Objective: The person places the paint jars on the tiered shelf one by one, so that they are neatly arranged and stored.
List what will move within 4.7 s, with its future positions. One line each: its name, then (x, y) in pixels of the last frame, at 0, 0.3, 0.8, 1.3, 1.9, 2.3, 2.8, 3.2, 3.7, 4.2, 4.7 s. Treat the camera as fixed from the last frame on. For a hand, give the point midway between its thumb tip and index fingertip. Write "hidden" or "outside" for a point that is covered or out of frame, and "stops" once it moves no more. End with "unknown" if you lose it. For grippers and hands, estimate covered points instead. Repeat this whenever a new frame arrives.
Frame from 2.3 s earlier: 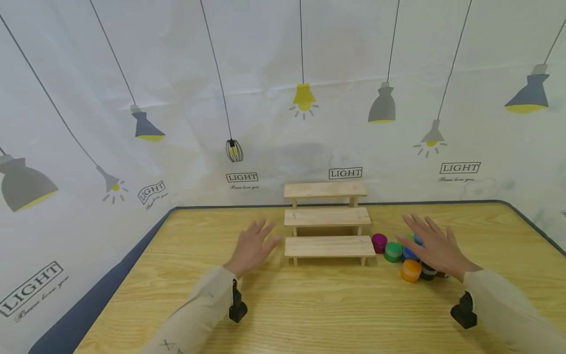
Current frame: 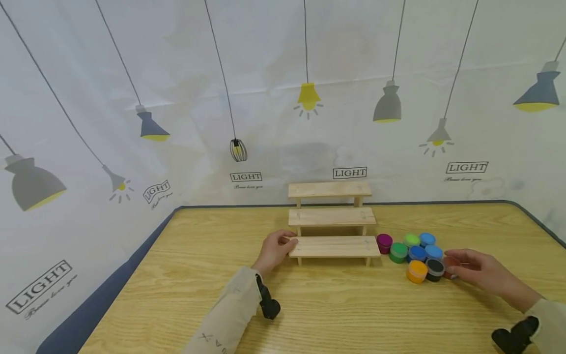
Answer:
brown paint jar: (449, 266) (451, 267) (451, 266) (460, 263) (447, 242) (410, 223) (362, 210) (329, 197) (307, 185) (302, 185) (301, 187)
right hand: (439, 256) (438, 259) (438, 259) (447, 254) (436, 234) (402, 218) (356, 206) (324, 194) (304, 184) stops

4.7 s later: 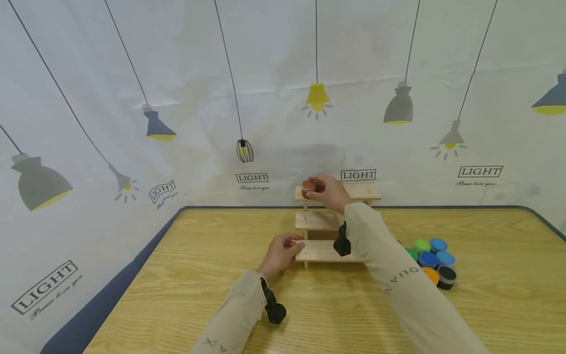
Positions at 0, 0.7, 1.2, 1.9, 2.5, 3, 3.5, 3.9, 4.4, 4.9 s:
right hand: (308, 185) (311, 184) (324, 184) (359, 199) (406, 224) (434, 241) (439, 250) stops

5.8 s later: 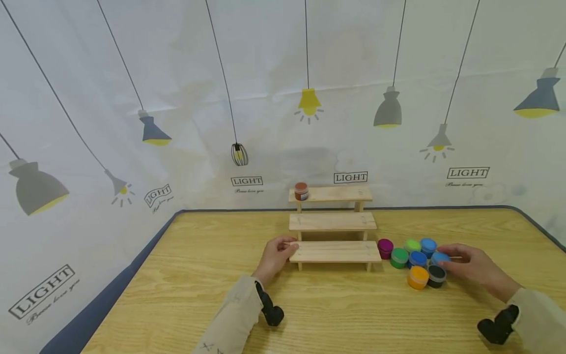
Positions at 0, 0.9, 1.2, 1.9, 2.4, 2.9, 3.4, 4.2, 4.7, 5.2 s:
light blue paint jar: (440, 260) (442, 261) (444, 261) (435, 240) (396, 232) (361, 219) (343, 197) (326, 190) stops
right hand: (429, 251) (431, 254) (432, 254) (424, 232) (387, 224) (354, 214) (337, 194) (323, 187) stops

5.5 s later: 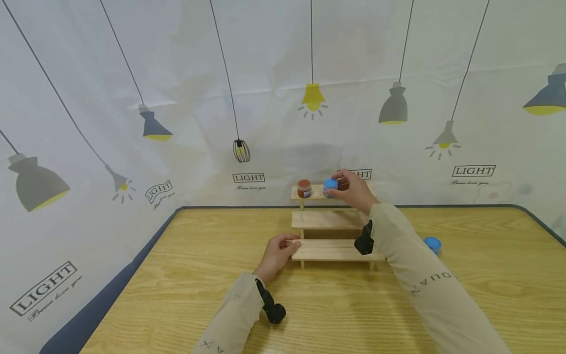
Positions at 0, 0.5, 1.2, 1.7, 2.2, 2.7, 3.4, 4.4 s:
right hand: (328, 185) (331, 184) (344, 199) (375, 207) (411, 230) (423, 245) (424, 258) (425, 265)

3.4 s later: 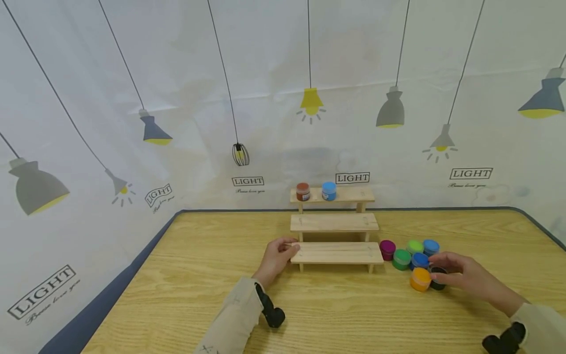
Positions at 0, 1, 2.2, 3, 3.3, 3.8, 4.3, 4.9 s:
black paint jar: (438, 278) (439, 278) (440, 272) (441, 271) (445, 263) (443, 236) (415, 210) (374, 200)
right hand: (422, 260) (424, 268) (425, 264) (427, 263) (431, 254) (433, 229) (406, 206) (367, 197)

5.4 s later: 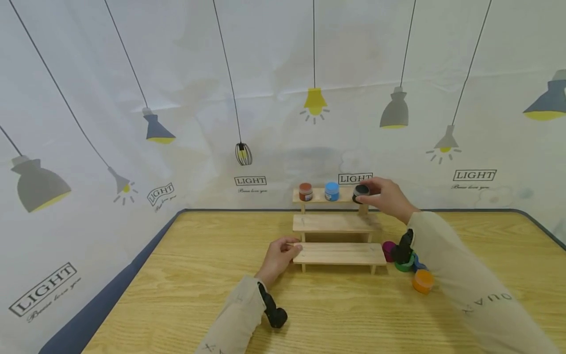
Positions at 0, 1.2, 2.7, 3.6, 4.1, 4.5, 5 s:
right hand: (355, 191) (352, 188) (355, 188) (374, 196) (398, 216) (416, 224) (429, 231)

